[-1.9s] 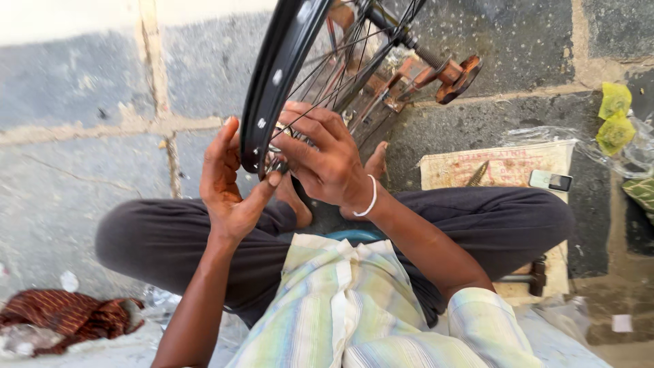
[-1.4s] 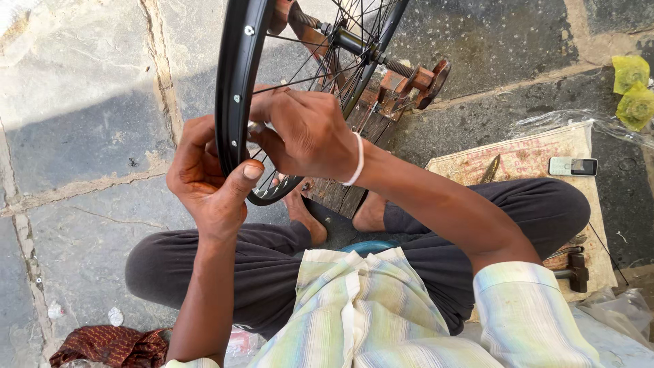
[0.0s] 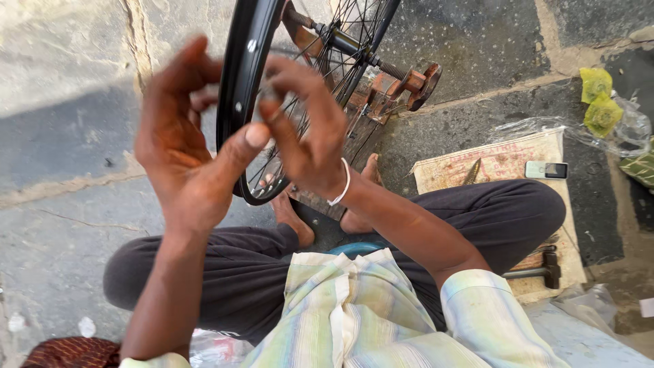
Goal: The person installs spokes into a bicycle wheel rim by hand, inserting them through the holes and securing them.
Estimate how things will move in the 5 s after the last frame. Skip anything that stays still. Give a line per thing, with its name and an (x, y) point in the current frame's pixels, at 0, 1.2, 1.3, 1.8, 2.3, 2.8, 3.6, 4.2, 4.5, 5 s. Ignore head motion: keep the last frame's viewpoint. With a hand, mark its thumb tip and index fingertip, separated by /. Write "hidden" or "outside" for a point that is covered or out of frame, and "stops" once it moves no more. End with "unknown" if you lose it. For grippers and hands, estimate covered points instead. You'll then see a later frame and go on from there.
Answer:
black spoked bicycle wheel: (307, 82) (304, 102) (304, 101) (306, 98) (265, 84) (282, 101) (293, 100) (303, 72) (322, 67) (313, 68)
small round metal spoke key: (267, 94) hidden hidden hidden hidden hidden (323, 152) (253, 145) (261, 136) (377, 95)
left hand: (264, 129)/(210, 61) (286, 184)/(280, 175) (286, 181)/(281, 174) (284, 180)/(279, 178) (224, 157)/(166, 112) (265, 171)/(240, 155) (239, 200)/(231, 176) (229, 164)/(228, 151) (227, 140)/(227, 120) (204, 173)/(234, 151)
right hand: (270, 103)/(278, 78) (327, 138)/(347, 159) (327, 138)/(347, 160) (327, 137)/(346, 162) (328, 138)/(348, 160) (325, 137)/(346, 159) (320, 167)/(328, 156) (256, 174)/(232, 132) (237, 124)/(234, 108) (374, 120)/(376, 103)

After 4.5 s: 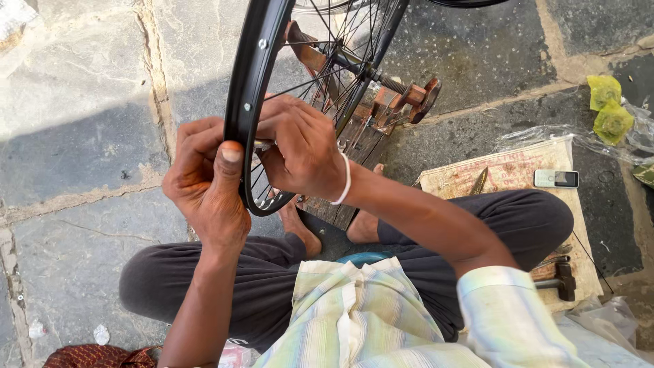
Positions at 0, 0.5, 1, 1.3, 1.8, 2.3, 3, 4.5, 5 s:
black spoked bicycle wheel: (317, 82) (311, 85) (342, 80) (382, 53) (405, 40) (364, 44) (373, 42) (299, 64) (313, 62)
small round metal spoke key: (263, 144) (372, 110) (384, 174) (392, 176) (382, 177) (311, 190) (314, 192) (256, 125) (267, 115)
left hand: (232, 145)/(232, 130) (211, 179)/(239, 161) (300, 112)/(300, 111) (322, 142)/(318, 142) (330, 138)/(318, 145) (329, 138)/(318, 144) (329, 137)/(317, 145) (225, 135)/(235, 122) (239, 103)/(226, 95)
right hand: (242, 134)/(239, 118) (370, 134)/(372, 118) (386, 180)/(384, 183) (391, 177)/(390, 182) (380, 176)/(381, 181) (296, 197)/(303, 182) (303, 187)/(308, 185) (260, 146)/(261, 120) (258, 109)/(264, 97)

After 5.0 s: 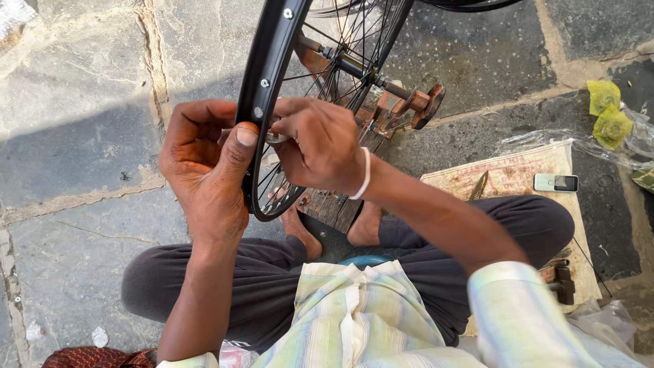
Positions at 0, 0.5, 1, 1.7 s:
black spoked bicycle wheel: (322, 82) (317, 87) (312, 93) (334, 113)
small round metal spoke key: (275, 137) (267, 117) (273, 119) (398, 198)
left hand: (247, 130)/(232, 120) (236, 121)/(229, 113) (244, 108)/(227, 88) (254, 104)/(269, 112)
right hand: (266, 130)/(272, 119) (267, 154)/(259, 103) (261, 120)/(264, 105) (400, 189)/(399, 196)

